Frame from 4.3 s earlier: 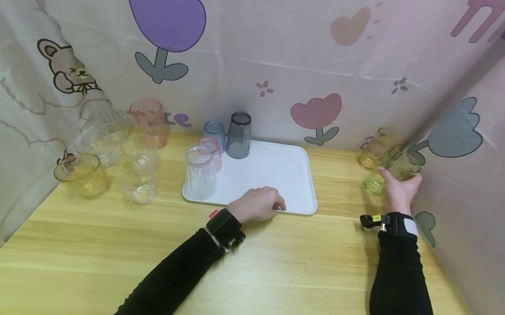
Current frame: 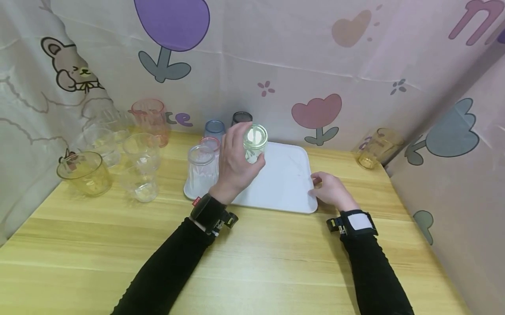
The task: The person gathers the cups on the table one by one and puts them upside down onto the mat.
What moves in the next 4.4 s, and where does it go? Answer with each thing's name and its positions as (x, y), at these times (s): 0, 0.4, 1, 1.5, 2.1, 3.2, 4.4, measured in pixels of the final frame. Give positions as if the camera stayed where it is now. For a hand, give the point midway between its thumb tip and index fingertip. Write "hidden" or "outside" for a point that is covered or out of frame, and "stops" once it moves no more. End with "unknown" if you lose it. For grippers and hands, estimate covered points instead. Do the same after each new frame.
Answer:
green tumbler: (254, 143) (251, 146) (247, 148) (243, 147) (240, 153) stops
left hand: (260, 137) (254, 140) (248, 144) (244, 142) (257, 140) (286, 211) (283, 210)
right hand: (316, 185) (316, 186) (316, 186) (315, 185) (313, 180) (347, 150) (390, 145)

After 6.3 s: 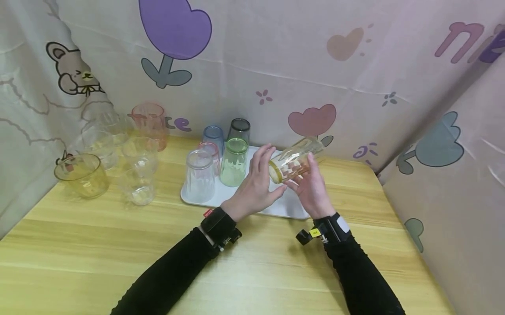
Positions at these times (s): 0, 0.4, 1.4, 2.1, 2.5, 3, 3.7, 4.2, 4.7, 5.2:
amber tumbler: (296, 160) (286, 160) (274, 143) (257, 157) (253, 170) (245, 177) (241, 180) stops
left hand: (284, 169) (282, 166) (271, 141) (264, 145) (262, 157) (254, 165) (249, 168) (248, 168) (247, 168) (246, 164)
right hand: (307, 155) (294, 152) (308, 153) (312, 179) (313, 183) stops

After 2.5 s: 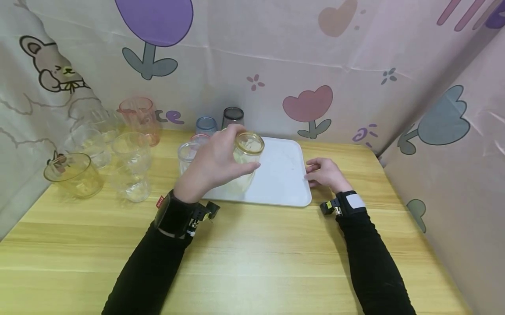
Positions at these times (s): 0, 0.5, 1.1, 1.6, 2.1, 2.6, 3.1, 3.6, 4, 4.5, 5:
amber tumbler: (245, 161) (238, 168) (234, 172) stops
left hand: (255, 147) (247, 156) (242, 159) (241, 159) (240, 159) (239, 155) (237, 126) (168, 133) (131, 155) (128, 179) (128, 177)

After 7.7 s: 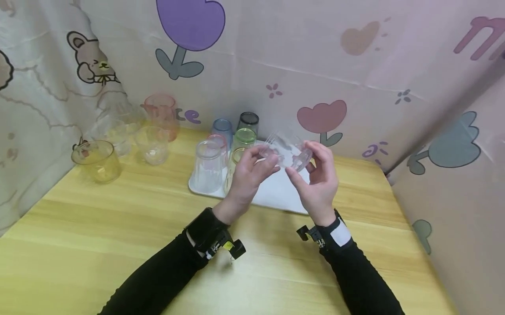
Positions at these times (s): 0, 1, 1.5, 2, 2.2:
clear glass cup: hidden (284, 138) (274, 140) (267, 144) (268, 144)

